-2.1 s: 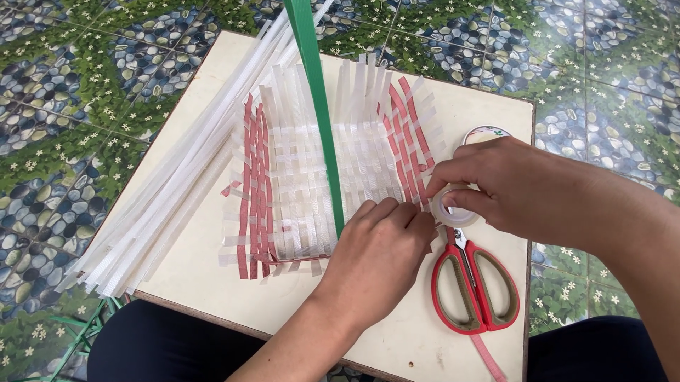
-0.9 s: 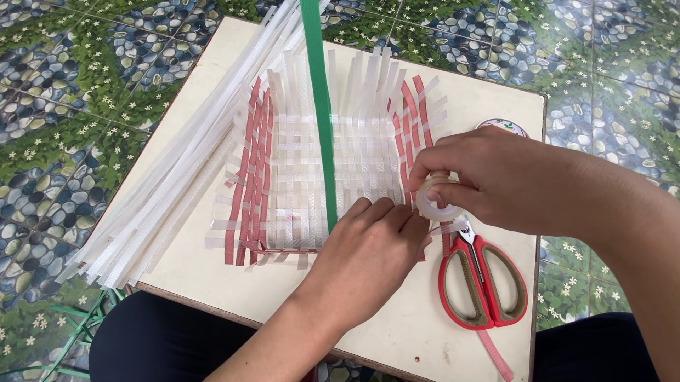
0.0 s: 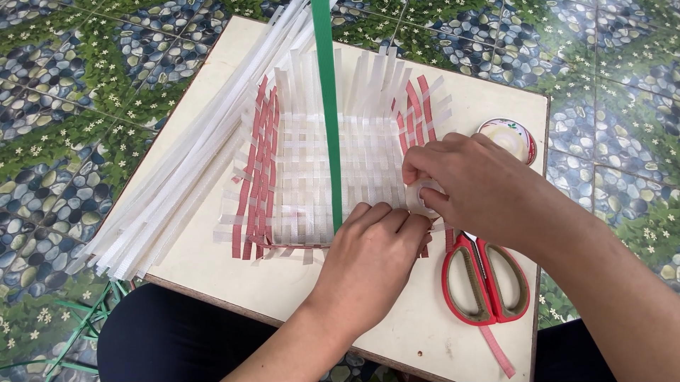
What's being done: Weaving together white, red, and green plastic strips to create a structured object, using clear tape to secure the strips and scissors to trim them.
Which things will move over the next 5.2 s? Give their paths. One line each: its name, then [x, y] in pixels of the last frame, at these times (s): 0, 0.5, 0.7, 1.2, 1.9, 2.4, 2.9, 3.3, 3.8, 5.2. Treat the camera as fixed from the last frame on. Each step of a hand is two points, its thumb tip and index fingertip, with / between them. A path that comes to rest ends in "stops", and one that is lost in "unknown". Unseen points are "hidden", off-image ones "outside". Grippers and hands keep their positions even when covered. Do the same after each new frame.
small roll of clear tape: [425, 198] [423, 195] [418, 198] [414, 210] [408, 212] [413, 208] [405, 211] [372, 208] [357, 194] [265, 192]
woven plastic strip basket: [335, 168] [335, 169] [335, 169] [337, 166] [337, 150] [339, 164] [337, 165] stops
left hand: [403, 236]/[411, 246] [400, 233]/[422, 210] [415, 224]/[418, 210] [247, 180]/[262, 172] [403, 207]/[405, 207] [413, 204]/[411, 208] [398, 210]/[401, 204] [365, 200]/[382, 198] [367, 194]/[380, 202] [258, 186]/[296, 205]
right hand: [430, 190]/[422, 192] [435, 191]/[419, 192] [442, 199]/[416, 201] [411, 204]/[408, 200] [413, 203]/[423, 200] [433, 264]/[443, 239] [431, 242]/[432, 243] [435, 240]/[439, 244] [437, 240]/[444, 247] [441, 238]/[448, 246]

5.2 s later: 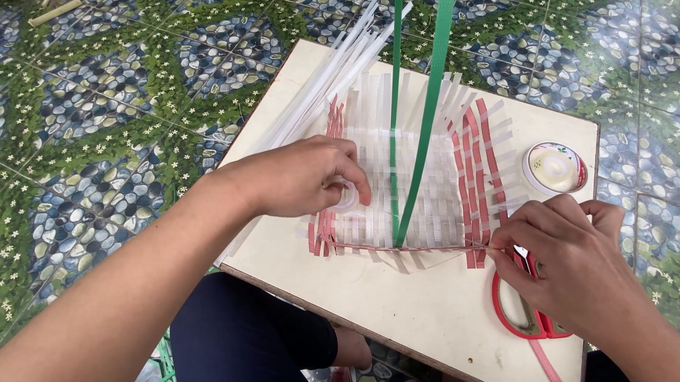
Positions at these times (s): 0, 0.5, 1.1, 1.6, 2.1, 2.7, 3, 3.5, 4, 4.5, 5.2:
small roll of clear tape: [340, 195] [341, 208] [339, 207] [338, 204] [337, 205] [337, 213] [339, 218] hidden hidden hidden hidden
left hand: [335, 189]/[365, 209] [340, 197]/[358, 208] [337, 196]/[356, 212] [339, 195]/[356, 206] [333, 195]/[357, 207] [328, 199]/[359, 228] [324, 200]/[366, 224] [336, 195]/[370, 213] [358, 167]/[376, 189] [372, 170]/[389, 181] [342, 191]/[361, 210]
right hand: [498, 249]/[504, 257] [490, 258]/[507, 245] [427, 265]/[417, 233] [401, 259]/[402, 228] [396, 247]/[397, 249] [395, 253]/[411, 244] [393, 256]/[402, 223] [397, 260]/[401, 214] [398, 256]/[400, 222] [399, 256]/[402, 222] [395, 249]/[394, 233]

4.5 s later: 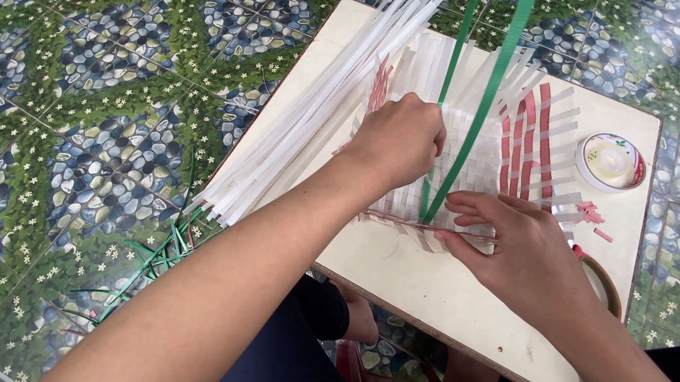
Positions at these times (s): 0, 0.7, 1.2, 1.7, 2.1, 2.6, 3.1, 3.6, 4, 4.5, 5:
left hand: [419, 144]/[435, 158] [386, 162]/[403, 185] [378, 168]/[396, 195] [381, 184]/[399, 208] [368, 180]/[401, 208] [359, 181]/[372, 205] [362, 187]/[382, 204] [358, 191]/[389, 204] [353, 190]/[385, 208] [338, 178]/[377, 206] [330, 175]/[378, 201]
right hand: [442, 238]/[448, 202] [438, 230]/[436, 213] [440, 223]/[438, 219] [443, 222]/[445, 231] [444, 221]/[445, 228] [453, 222]/[454, 228] [459, 220]/[462, 223] [457, 221]/[461, 223] stops

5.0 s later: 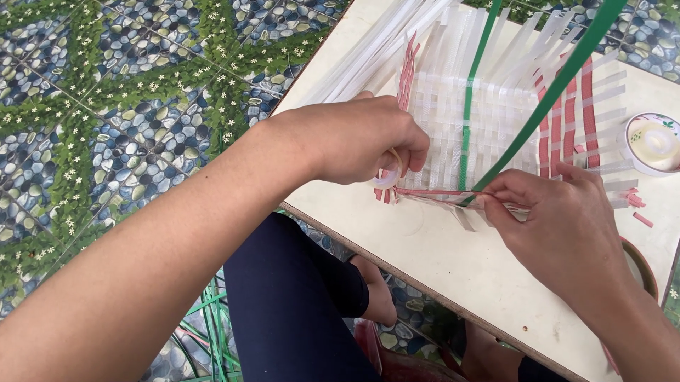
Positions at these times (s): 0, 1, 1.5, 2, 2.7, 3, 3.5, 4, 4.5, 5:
small roll of clear tape: [386, 171] [385, 174] [383, 182] [397, 193] [392, 197] [395, 204] [393, 196] [386, 189] [392, 208] hidden
woven plastic strip basket: [478, 126] [478, 122] [481, 119] [485, 119] [494, 120] [492, 122] stops
left hand: [360, 144]/[406, 172] [368, 155]/[407, 180] [358, 161]/[400, 179] [373, 183]/[389, 185] [375, 177]/[406, 179] [380, 194]/[408, 179] [376, 186]/[397, 178] [370, 178]/[390, 167] [361, 205]/[415, 182] [419, 196]/[411, 205]
right hand: [485, 194]/[488, 202] [486, 192]/[490, 200] [499, 185]/[500, 194] [501, 186]/[501, 198] [503, 186]/[500, 193] [497, 186]/[502, 191] [499, 194]/[503, 184] [490, 193]/[485, 192] stops

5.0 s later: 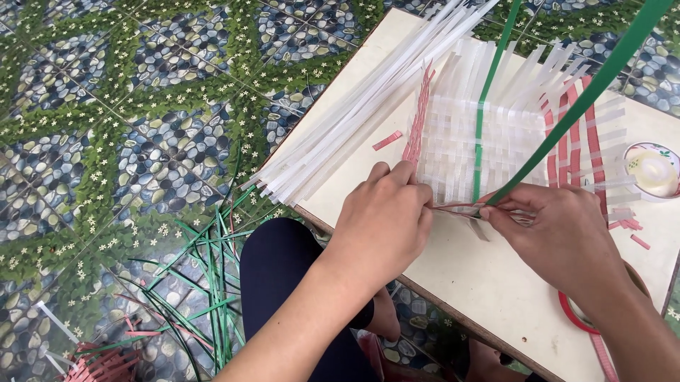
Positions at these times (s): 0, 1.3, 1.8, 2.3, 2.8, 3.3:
small roll of clear tape: hidden hidden hidden hidden [391, 208] [375, 228]
left hand: [425, 206]/[417, 214] [411, 196]/[420, 209] [410, 197]/[420, 209] [421, 239]/[408, 209] [398, 237]/[389, 192] [381, 238]/[387, 226]
right hand: [490, 207]/[490, 209] [498, 214]/[533, 194] [454, 211]/[463, 223] [459, 209]/[466, 224] [447, 206]/[469, 226] [463, 209]/[467, 227]

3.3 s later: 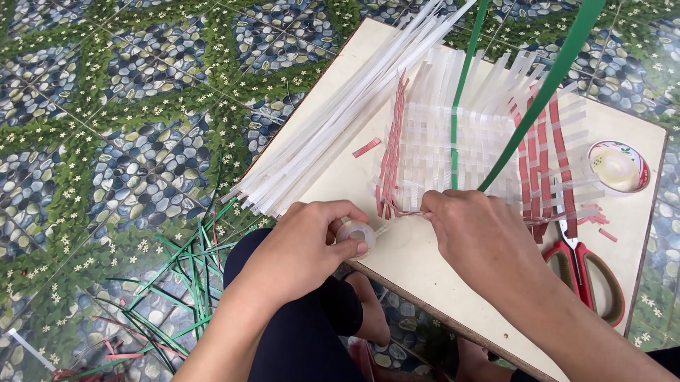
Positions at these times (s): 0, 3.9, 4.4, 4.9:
small roll of clear tape: [356, 237] [343, 198] hidden hidden
red-handled scissors: [576, 260] [584, 351] [535, 279] [531, 314]
left hand: [362, 247]/[368, 234] [339, 193]/[335, 190] [386, 214]/[406, 195] [386, 212]/[382, 214]
right hand: [441, 213]/[446, 231] [594, 363]/[596, 336] [532, 291]/[537, 256] [417, 224]/[417, 206]

